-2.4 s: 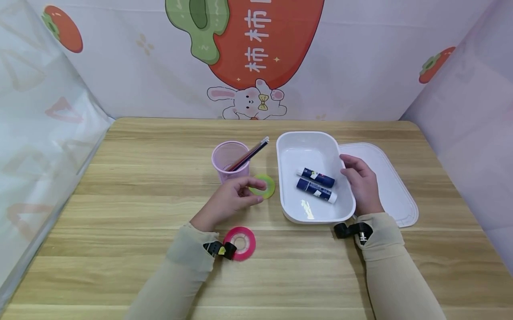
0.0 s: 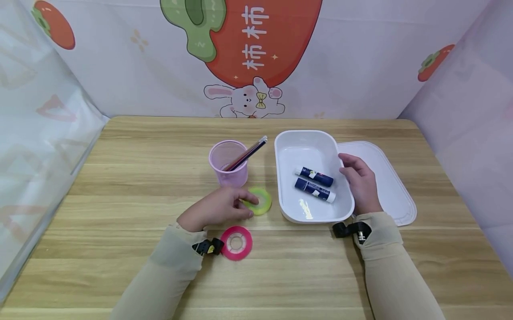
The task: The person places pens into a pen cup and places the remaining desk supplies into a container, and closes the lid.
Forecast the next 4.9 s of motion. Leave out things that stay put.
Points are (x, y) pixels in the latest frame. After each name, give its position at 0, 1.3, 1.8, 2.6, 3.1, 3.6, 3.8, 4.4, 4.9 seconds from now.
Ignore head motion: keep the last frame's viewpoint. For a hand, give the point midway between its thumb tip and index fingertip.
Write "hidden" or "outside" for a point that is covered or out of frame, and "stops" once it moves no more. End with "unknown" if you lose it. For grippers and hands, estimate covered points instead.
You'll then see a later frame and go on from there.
yellow-green tape roll: (257, 201) (256, 201) (256, 201) (260, 203) (262, 203) (259, 197) (260, 193) (266, 191) (274, 193)
left hand: (256, 211) (254, 198) (255, 198) (252, 202) (251, 202) (248, 200) (248, 197) (255, 194) (262, 196)

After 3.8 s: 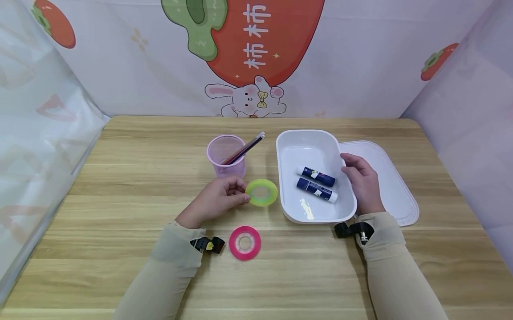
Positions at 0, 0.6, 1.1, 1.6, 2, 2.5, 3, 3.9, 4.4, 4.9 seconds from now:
yellow-green tape roll: (261, 193) (268, 191) (276, 193) (290, 195) (300, 200) (302, 203) (302, 205) (318, 206) stops
left hand: (250, 197) (257, 194) (264, 196) (278, 193) (288, 197) (292, 199) (291, 202) (283, 201) (273, 202) (261, 213)

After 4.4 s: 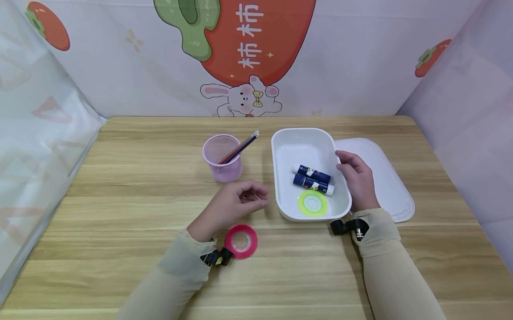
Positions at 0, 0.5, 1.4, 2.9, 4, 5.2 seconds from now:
pink tape roll: (241, 241) (241, 241) (241, 241) (244, 240) (253, 215) (270, 198)
left hand: (268, 201) (256, 211) (244, 223) (245, 227) (244, 208) (258, 196)

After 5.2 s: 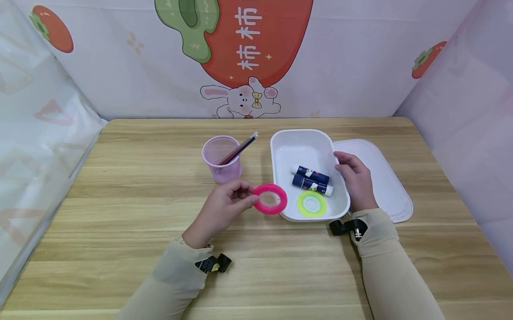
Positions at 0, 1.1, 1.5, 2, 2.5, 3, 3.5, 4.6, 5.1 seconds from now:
pink tape roll: (269, 199) (285, 194) (290, 194) (294, 197) (287, 191) stops
left hand: (258, 197) (274, 193) (278, 192) (286, 195) (282, 193) (278, 184) (278, 177) (276, 172) (276, 172)
right hand: (337, 157) (337, 157) (337, 157) (337, 157) (337, 157) (337, 156) (337, 156) (344, 155) (373, 154)

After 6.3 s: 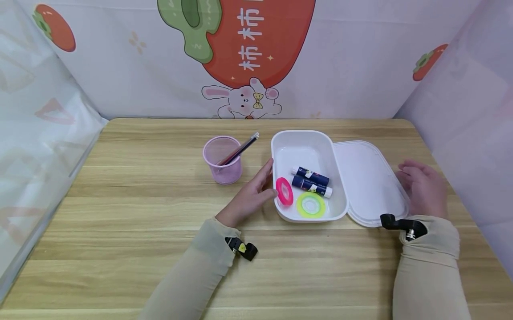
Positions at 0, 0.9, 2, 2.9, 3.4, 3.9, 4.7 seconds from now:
white container lid: (369, 183) (365, 181) (371, 177) (371, 173) (372, 171) (371, 168) (371, 159)
right hand: (406, 162) (404, 164) (414, 164) (403, 163) (403, 162) (400, 161) (401, 150)

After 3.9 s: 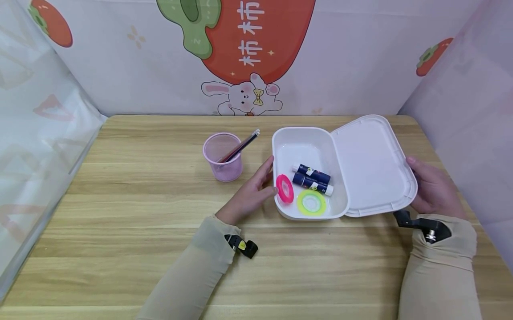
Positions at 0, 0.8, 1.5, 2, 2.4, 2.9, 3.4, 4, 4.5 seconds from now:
white container lid: (374, 166) (374, 158) (362, 157) (350, 157) (340, 158) (337, 161) (334, 160) (329, 160) (327, 160)
left hand: (277, 170) (277, 170) (277, 171) (277, 170) (276, 170) (274, 160) (315, 160) (322, 156) (315, 157)
right hand: (403, 159) (404, 148) (376, 145) (354, 145) (335, 151) (327, 156) (321, 158) stops

